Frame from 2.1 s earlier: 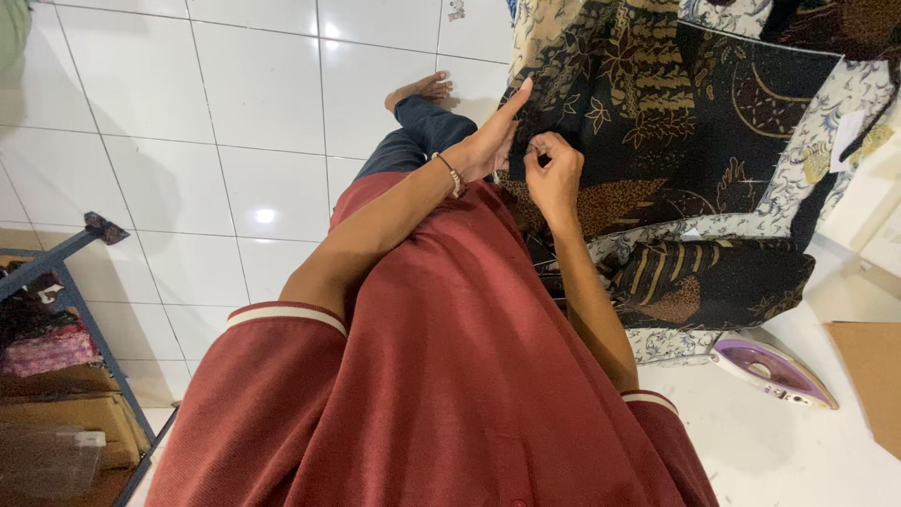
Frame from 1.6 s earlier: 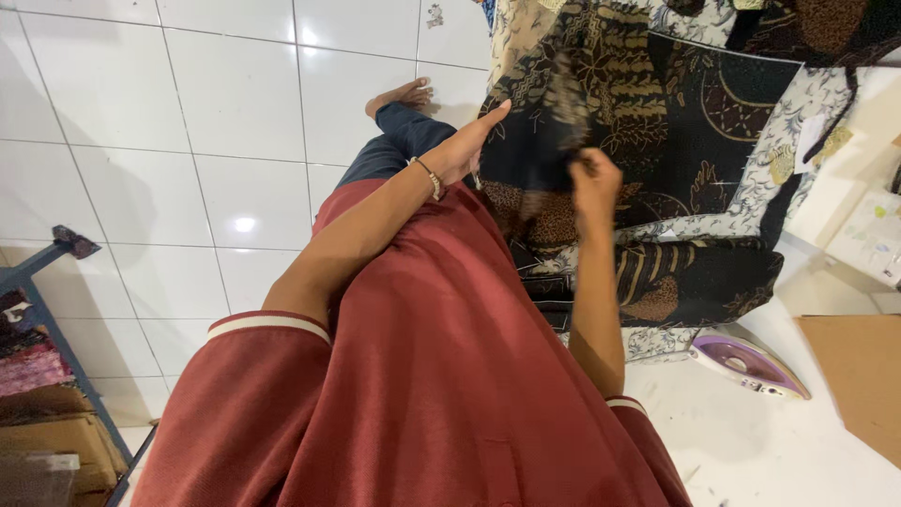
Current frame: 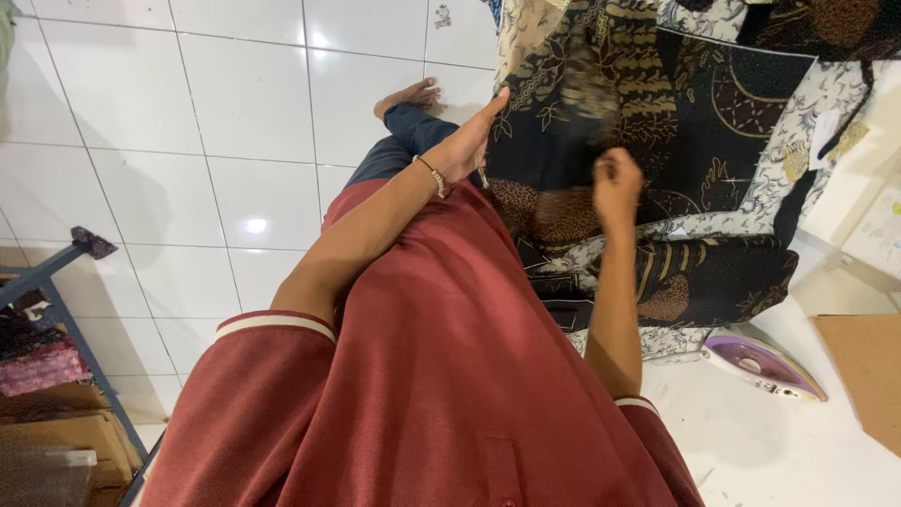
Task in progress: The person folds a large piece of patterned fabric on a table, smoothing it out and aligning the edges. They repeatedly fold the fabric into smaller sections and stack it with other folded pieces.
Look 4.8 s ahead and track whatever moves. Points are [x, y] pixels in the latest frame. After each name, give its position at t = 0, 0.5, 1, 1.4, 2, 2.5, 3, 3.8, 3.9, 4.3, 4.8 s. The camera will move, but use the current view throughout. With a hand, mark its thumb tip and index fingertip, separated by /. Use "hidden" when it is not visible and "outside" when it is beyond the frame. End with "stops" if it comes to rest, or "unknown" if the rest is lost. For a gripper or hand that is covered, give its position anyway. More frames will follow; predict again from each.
black batik fabric piece with gold flowers: [619, 124] [639, 126] [632, 127] [625, 129] [633, 118] [630, 124] [623, 122] [618, 131] stops
left hand: [500, 94]/[495, 104] [514, 88]/[540, 137] [516, 93]/[510, 116] [523, 114]/[524, 134] [492, 91]/[493, 108] [500, 91]/[517, 148] [515, 136]/[518, 136] [511, 130]/[492, 134] [512, 130]/[492, 132] [496, 94]/[517, 134] [513, 98]/[531, 140]
right hand: [600, 163]/[597, 166] [516, 164]/[532, 149] [528, 155]/[532, 150] [601, 176]/[597, 163] [499, 159]/[516, 140] [517, 154]/[521, 152] [535, 155]/[532, 157] [610, 163]/[611, 193] [612, 165]/[609, 195] [524, 163]/[548, 137] [525, 156]/[524, 156]

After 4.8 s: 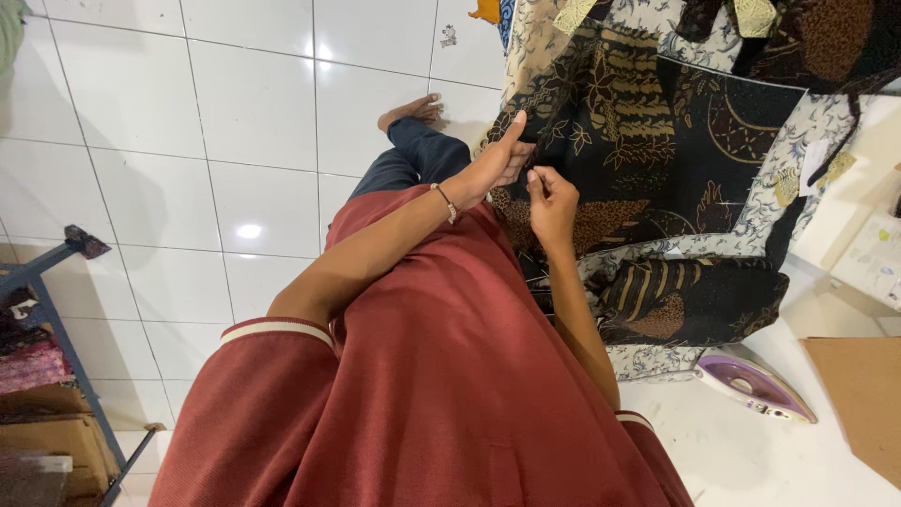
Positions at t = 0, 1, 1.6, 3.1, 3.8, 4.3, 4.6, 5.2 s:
black batik fabric piece with gold flowers: [619, 148] [621, 147] [623, 149] [611, 165] [612, 169] [621, 155] [631, 164] [611, 365]
left hand: [519, 115]/[535, 155] [528, 136]/[511, 158] [530, 149]/[534, 158] [524, 104]/[534, 146] [539, 168]/[528, 133] [580, 171]/[567, 149] [567, 183]/[561, 157] [580, 148]/[594, 195]
right hand: [530, 171]/[529, 171] [530, 173]/[523, 182] [546, 173]/[543, 180] [603, 183]/[603, 190] [511, 207]/[525, 198] [585, 255]/[527, 224] [589, 229]/[561, 206] [644, 440]/[616, 410]

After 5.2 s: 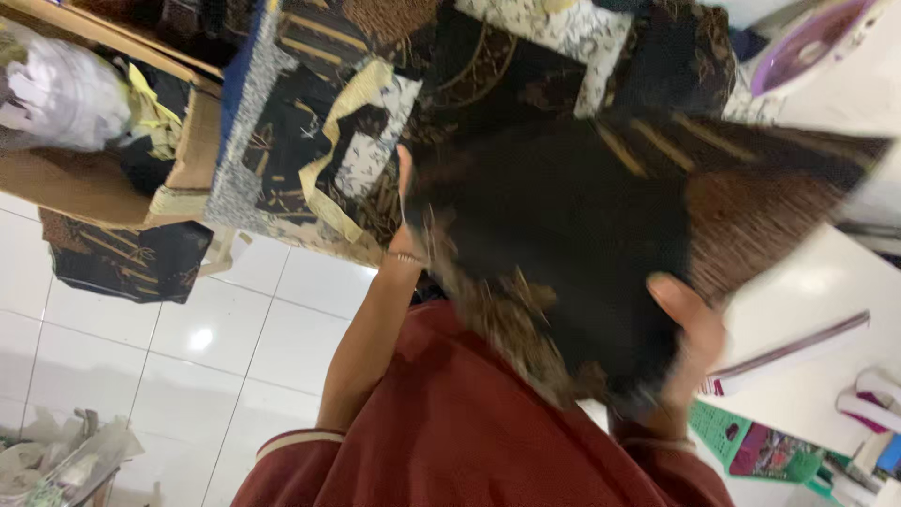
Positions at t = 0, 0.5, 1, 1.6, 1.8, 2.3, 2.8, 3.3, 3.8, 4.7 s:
black batik fabric piece with gold flowers: [598, 246] [594, 200] [505, 200] [536, 182] [501, 185] [503, 185] [480, 198] [471, 213] [476, 220] [580, 233]
left hand: [408, 173]/[469, 169] [444, 229]/[464, 225] [382, 162]/[419, 164] [419, 175]/[412, 161] [433, 193]/[415, 162] [430, 211]/[400, 198] [417, 217]/[388, 205] [419, 216]/[380, 185] [422, 220]/[412, 204] [541, 233]/[541, 231]
right hand: [651, 275]/[639, 273] [693, 118]/[678, 108] [572, 226]/[584, 212] [596, 195]/[611, 174] [554, 225]/[573, 220] [555, 225]/[578, 211] [477, 160]/[468, 128] [494, 195]/[479, 181] [497, 214]/[492, 213] [655, 285]/[650, 252]

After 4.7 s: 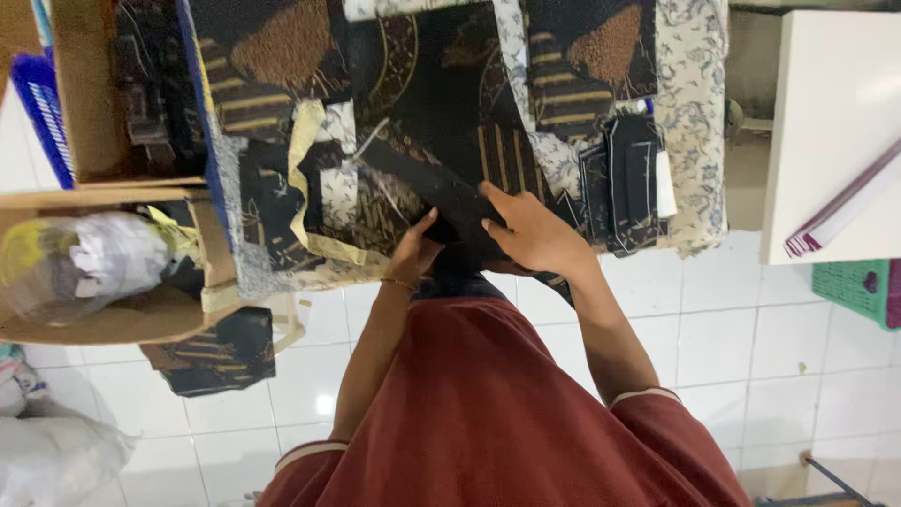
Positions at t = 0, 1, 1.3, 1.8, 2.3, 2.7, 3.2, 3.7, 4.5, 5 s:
black batik fabric piece with gold flowers: [443, 197] [368, 59] [309, 122] [356, 173] [311, 145] [318, 158] [369, 182] [389, 198] [376, 197] [382, 197]
black batik fabric piece with brown patch: [594, 56] [594, 56] [594, 56] [594, 56] [594, 56] [594, 56] [594, 56] [594, 56] outside outside
left hand: [434, 209]/[448, 203] [367, 136]/[367, 132] [278, 228]/[261, 209] [327, 203]/[322, 208] [264, 193]/[259, 174] [308, 243]/[307, 232] [325, 230]/[312, 226] [345, 238]/[321, 242] [339, 235]/[323, 245] [347, 232]/[319, 244]
right hand: [489, 224]/[485, 189] [414, 22]/outside [383, 100]/[362, 69] [409, 171]/[410, 151] [373, 117]/[369, 70] [334, 132]/[307, 101] [400, 174]/[406, 150] [432, 179]/[427, 167] [536, 21]/[557, 20] outside

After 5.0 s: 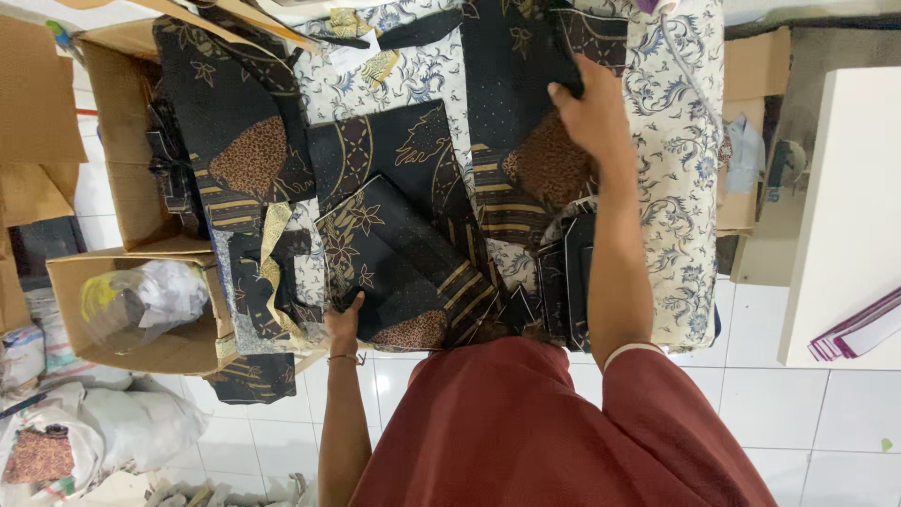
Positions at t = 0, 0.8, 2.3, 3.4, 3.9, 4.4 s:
black batik fabric piece with gold flowers: [398, 265] [445, 280] stops
black batik fabric piece with brown patch: [532, 120] [541, 99] [491, 131] [542, 156] [398, 224] [252, 276]
small black rectangular fabric strip: hidden hidden [511, 105] [706, 188] [677, 204] [613, 196]
left hand: [364, 292]/[338, 299] [553, 196]/[528, 169] [411, 152]/[411, 150] [495, 104]/[518, 94] [252, 154]/[224, 76] [288, 179]/[314, 148]
right hand: [554, 82]/[571, 57] [498, 121]/[501, 98] [502, 143]/[528, 106] [708, 178]/[705, 166] [685, 193]/[668, 185] [621, 185]/[607, 184]

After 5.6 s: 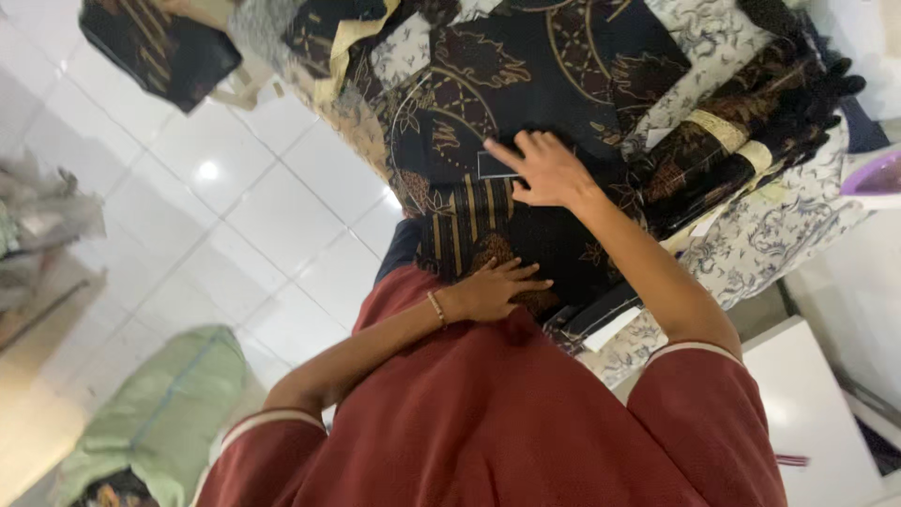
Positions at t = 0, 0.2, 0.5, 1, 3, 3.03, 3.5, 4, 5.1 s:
black batik fabric piece with gold flowers: hidden hidden hidden hidden [488, 134] [487, 134] [493, 132] [485, 128] [556, 133]
black batik fabric piece with brown patch: [528, 169] [522, 166] [522, 168] [538, 163] [724, 119] [755, 124] [749, 153] [727, 135] hidden
left hand: [513, 306]/[552, 280] [516, 305]/[555, 285] [536, 291]/[573, 266] [529, 120]/[520, 113] [419, 160]/[412, 160] [419, 163]/[411, 163] [432, 177]/[406, 180] [425, 173]/[395, 180] [488, 186]/[478, 149]
right hand: [521, 177]/[499, 138] [542, 170]/[538, 147] [549, 162]/[540, 152] [618, 81]/[605, 87] [765, 134]/[795, 119] [789, 138]/[803, 117] [770, 176]/[783, 160] [767, 160]/[789, 161] [699, 119]/[725, 116]

